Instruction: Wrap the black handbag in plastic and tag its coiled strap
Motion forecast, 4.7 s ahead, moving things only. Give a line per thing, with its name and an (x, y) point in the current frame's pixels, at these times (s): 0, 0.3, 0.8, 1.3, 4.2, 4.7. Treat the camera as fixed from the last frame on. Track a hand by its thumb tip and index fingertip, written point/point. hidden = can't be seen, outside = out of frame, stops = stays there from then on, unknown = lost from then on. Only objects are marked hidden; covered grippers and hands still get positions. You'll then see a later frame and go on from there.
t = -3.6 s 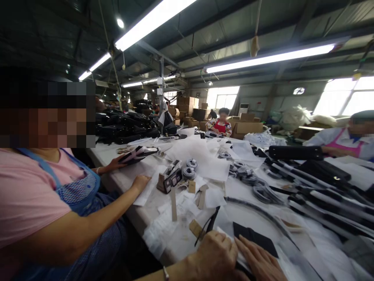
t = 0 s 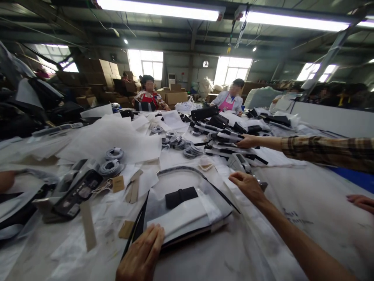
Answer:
black handbag: (182, 215) (183, 213) (181, 219) (180, 230) hidden (175, 207)
translucent plastic wrapping strip: (248, 207) (247, 207) (238, 227) hidden hidden outside
left hand: (149, 249)/(165, 233) (151, 249)/(164, 233) (156, 244)/(164, 232) (153, 256)/(164, 235) unknown
right hand: (230, 178)/(229, 180) (222, 184)/(215, 183) (223, 185)/(227, 191) outside unknown

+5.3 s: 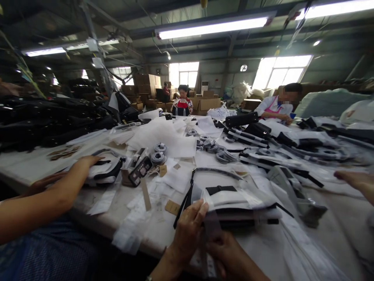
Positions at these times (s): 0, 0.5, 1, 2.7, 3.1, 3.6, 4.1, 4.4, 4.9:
black handbag: (228, 205) (234, 211) (233, 212) (235, 217) (240, 217) (235, 217) (232, 215) (232, 213) (237, 215)
translucent plastic wrapping strip: (210, 222) (210, 246) (210, 225) (206, 236) (213, 222) (208, 238) (203, 212) (205, 208) (207, 209)
left hand: (198, 220)/(208, 206) (198, 224)/(210, 213) (198, 226)/(210, 214) (206, 230)/(215, 219) (205, 232)/(213, 219) (209, 227)/(213, 224) (204, 226)/(209, 227) (202, 218)/(205, 223) (203, 214)/(207, 219)
right hand: (203, 245)/(204, 252) (218, 280)/outside (222, 226)/(207, 218) unknown

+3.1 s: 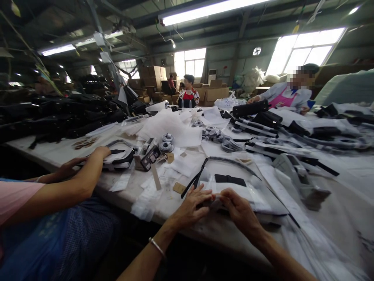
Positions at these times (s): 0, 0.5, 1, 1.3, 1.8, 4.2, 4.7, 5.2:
translucent plastic wrapping strip: (214, 199) (208, 211) (204, 190) (207, 188) (210, 187) (206, 188) stops
left hand: (207, 207)/(214, 198) (211, 204)/(215, 202) (206, 202)/(211, 204) (205, 197)/(207, 201) (205, 193)/(209, 197) (219, 204)/(217, 195) stops
right hand: (221, 196)/(219, 201) (216, 223)/(213, 225) (208, 184)/(209, 189) (211, 186)/(212, 189) (211, 187)/(211, 190) unknown

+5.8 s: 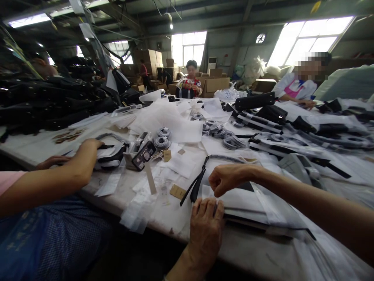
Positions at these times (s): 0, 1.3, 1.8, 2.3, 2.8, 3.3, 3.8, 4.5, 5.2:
black handbag: (241, 203) (247, 204) (245, 203) (244, 211) (243, 209) (241, 210) (241, 208) (241, 207) (226, 194)
translucent plastic wrapping strip: (209, 195) (216, 194) (213, 193) (221, 209) (220, 220) (214, 215) stops
brown cardboard strip: hidden hidden hidden hidden hidden hidden (179, 157) (178, 156) (185, 152)
left hand: (221, 214)/(224, 201) (219, 213)/(223, 202) (223, 217)/(222, 202) (224, 213)/(217, 199) (217, 225)/(216, 208) (188, 208)/(193, 206) (182, 150)/(180, 148) (183, 154)/(179, 151) (175, 144)/(172, 148)
right hand: (219, 196)/(219, 195) (218, 174)/(217, 173) (214, 185)/(210, 182) (219, 193)/(213, 186) (193, 191)/(189, 183) (192, 193)/(191, 184) (192, 192)/(190, 186) (192, 193)/(190, 188) (195, 166)/(190, 156)

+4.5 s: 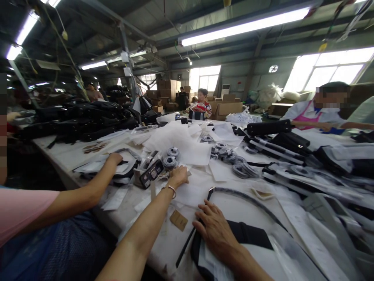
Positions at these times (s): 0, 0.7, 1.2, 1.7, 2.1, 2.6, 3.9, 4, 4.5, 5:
black handbag: (248, 254) (228, 232) stops
brown cardboard strip: (185, 178) (191, 175) (188, 172) (189, 174) (189, 173) (180, 181) (189, 186) (189, 187) (192, 181) (192, 186)
left hand: (189, 176)/(186, 173) (182, 166)/(179, 170) (187, 171)/(188, 170) (192, 179)/(190, 179) (192, 176)/(191, 178) (184, 168)/(185, 170) (192, 175)/(194, 175) (194, 176)/(197, 178) (193, 180)/(200, 177) (198, 181)/(204, 178)
right hand: (194, 223)/(193, 217) (199, 192)/(195, 180) (187, 184)/(187, 183) (186, 185)/(187, 185) (189, 182)/(188, 184) (193, 178)/(203, 169) (192, 181)/(192, 183) (192, 181)/(192, 183) (195, 176)/(193, 183) (199, 174)/(198, 182)

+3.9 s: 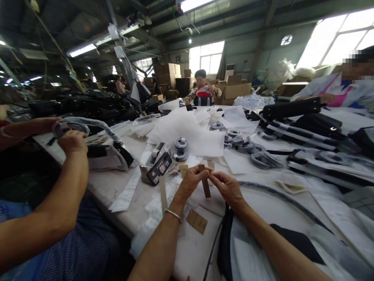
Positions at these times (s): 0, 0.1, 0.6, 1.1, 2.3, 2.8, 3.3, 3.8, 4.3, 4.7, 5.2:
brown cardboard strip: (205, 182) (206, 183) (209, 176) (208, 182) (211, 173) (216, 174) (212, 174) (205, 181) (205, 178) (209, 183) (208, 190)
left hand: (209, 170)/(210, 169) (211, 171)/(213, 172) (208, 175)/(216, 170) (216, 176)/(223, 172) (214, 170)/(219, 170) (217, 174)/(223, 168) (171, 197)/(168, 202) (208, 167)/(215, 182) (212, 173)/(210, 177) (214, 173)/(214, 180) (207, 168)/(212, 177)
right hand: (208, 176)/(208, 178) (208, 177)/(208, 179) (213, 171)/(210, 179) (217, 169)/(215, 177) (216, 169)/(216, 168) (221, 166)/(219, 172) (216, 171)/(217, 173) (214, 171)/(211, 172) (207, 180)/(211, 184) (212, 177)/(215, 178) (209, 179)/(209, 176)

